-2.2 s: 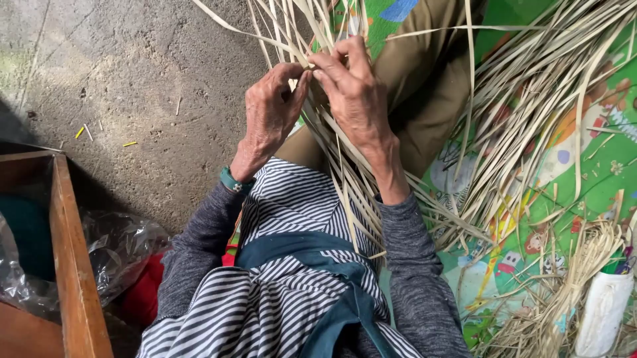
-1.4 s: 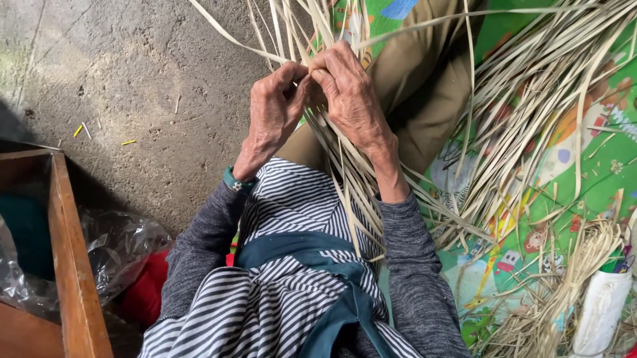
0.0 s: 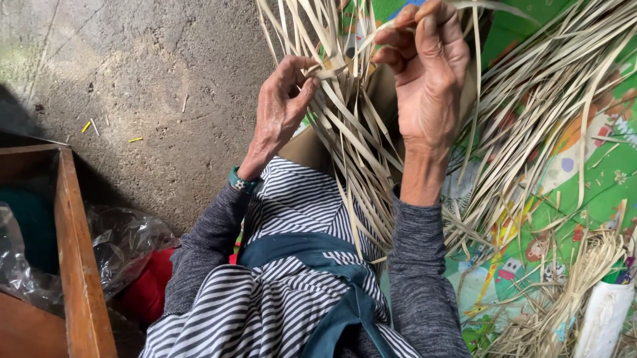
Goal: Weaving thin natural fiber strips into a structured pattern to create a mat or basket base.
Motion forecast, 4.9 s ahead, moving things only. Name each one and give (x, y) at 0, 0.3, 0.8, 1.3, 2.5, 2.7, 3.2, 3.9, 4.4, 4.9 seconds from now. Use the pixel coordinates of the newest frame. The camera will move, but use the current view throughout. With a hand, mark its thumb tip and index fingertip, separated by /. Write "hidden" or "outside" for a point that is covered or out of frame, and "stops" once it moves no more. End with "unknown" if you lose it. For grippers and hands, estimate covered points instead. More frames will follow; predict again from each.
partly woven bundle of pale fiber strips: (336, 72) (332, 73) (331, 73) (329, 74) (330, 73) (329, 68) (321, 74) (331, 72) (325, 76) (326, 79)
left hand: (319, 81)/(318, 70) (316, 84)/(317, 78) (316, 89)/(314, 86) (315, 91)/(317, 82) (243, 63)/(253, 60) (196, 47)/(206, 51) (295, 84)/(294, 81) (315, 76)/(318, 81) (313, 78)/(311, 91) (309, 86)/(316, 86)
right hand: (425, 27)/(421, 16) outside unknown

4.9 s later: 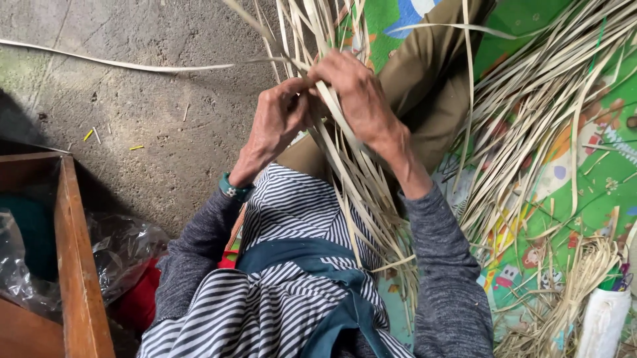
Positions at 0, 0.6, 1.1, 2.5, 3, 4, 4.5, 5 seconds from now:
partly woven bundle of pale fiber strips: (326, 89) (325, 96) (328, 93) (324, 95) (326, 98) (333, 98) (333, 103) (326, 98)
left hand: (309, 97)/(317, 97) (319, 90)/(321, 98) (319, 96)/(320, 97) (318, 95)/(318, 101) (327, 110)/(327, 103) (326, 90)/(316, 98) (313, 84)/(307, 98) outside
right hand: (315, 84)/(312, 84) (321, 81)/(314, 77) (325, 92)/(321, 86) (335, 106)/(322, 103) (326, 76)/(310, 77) (313, 165)/(325, 152) (315, 147)/(317, 142) (324, 136)/(317, 140)

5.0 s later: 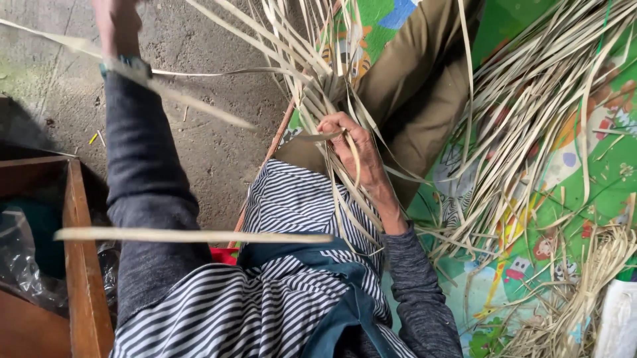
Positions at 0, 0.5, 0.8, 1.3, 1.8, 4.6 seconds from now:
partly woven bundle of pale fiber strips: (324, 92) (329, 85) (330, 86) (334, 85) (324, 79) (346, 80)
left hand: outside (331, 90)/(324, 60) (320, 81)/(320, 60) (327, 98)/(309, 69) (293, 83)/(288, 76) outside
right hand: (324, 130)/(317, 134) (332, 123)/(329, 118) (359, 177)/(362, 173) (440, 218)/(491, 228) (387, 143)/(418, 127) (410, 157)/(398, 116)

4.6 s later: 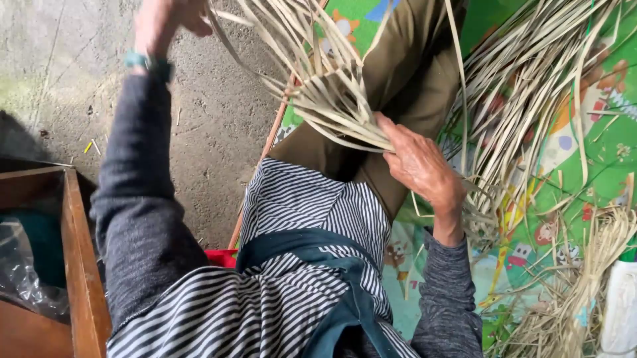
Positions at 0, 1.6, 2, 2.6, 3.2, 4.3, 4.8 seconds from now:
partly woven bundle of pale fiber strips: (324, 87) (315, 108) (315, 98) (321, 82) (309, 80) (305, 79) (306, 74)
left hand: outside (216, 37)/(222, 31) unknown
right hand: (392, 157)/(377, 119) (374, 151)/(361, 118) (377, 156)/(366, 113) (382, 149)/(372, 102) (342, 163)/(334, 116) (343, 153)/(347, 110) (342, 153)/(346, 110)

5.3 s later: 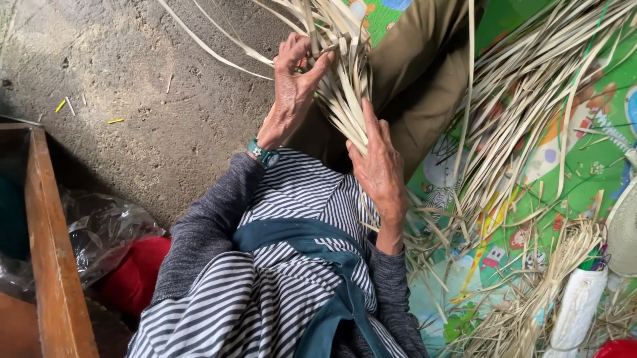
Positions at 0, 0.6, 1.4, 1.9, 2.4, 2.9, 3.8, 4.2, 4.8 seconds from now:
partly woven bundle of pale fiber strips: (336, 50) (335, 54) (329, 54) (300, 75) (344, 105) (376, 97) (367, 89) stops
single long pale fiber strip: hidden hidden hidden hidden hidden hidden hidden (527, 174) (508, 180)
left hand: (336, 57)/(332, 54) (336, 57)/(334, 56) (353, 76)/(338, 75) (347, 84)/(342, 82) (404, 137)/(393, 136) (399, 100)/(373, 98) (373, 64)/(357, 50) (372, 68)/(358, 63) (484, 184)/(474, 174)
right hand: (353, 147)/(368, 99) (395, 257)/(402, 217) (353, 52)/outside (276, 76)/(264, 5) outside (532, 122)/(554, 112) (514, 175)/(520, 174) (520, 171)/(519, 170) (511, 186)/(504, 173)

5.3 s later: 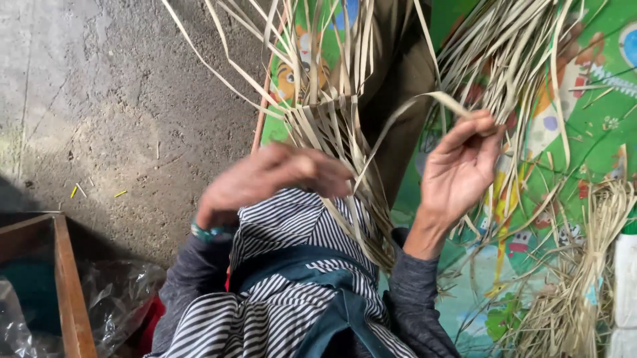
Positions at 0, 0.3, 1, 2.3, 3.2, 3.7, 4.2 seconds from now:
single long pale fiber strip: (460, 109) (328, 114) (364, 104) (285, 149) (359, 176) (380, 177) (384, 119)
left hand: (311, 156)/(334, 176) (297, 103)/(329, 122) (191, 83)/(211, 95) (175, 23)/(201, 4) (170, 13)/(186, 1) (156, 2)/(183, 6) (246, 65)/(246, 45)
right hand: (494, 141)/(498, 122) (311, 196)/(299, 203) (401, 165)/(397, 159) (357, 244)/(347, 238) (542, 308)/(523, 301) (576, 312)/(581, 314) (407, 122)/(410, 108)

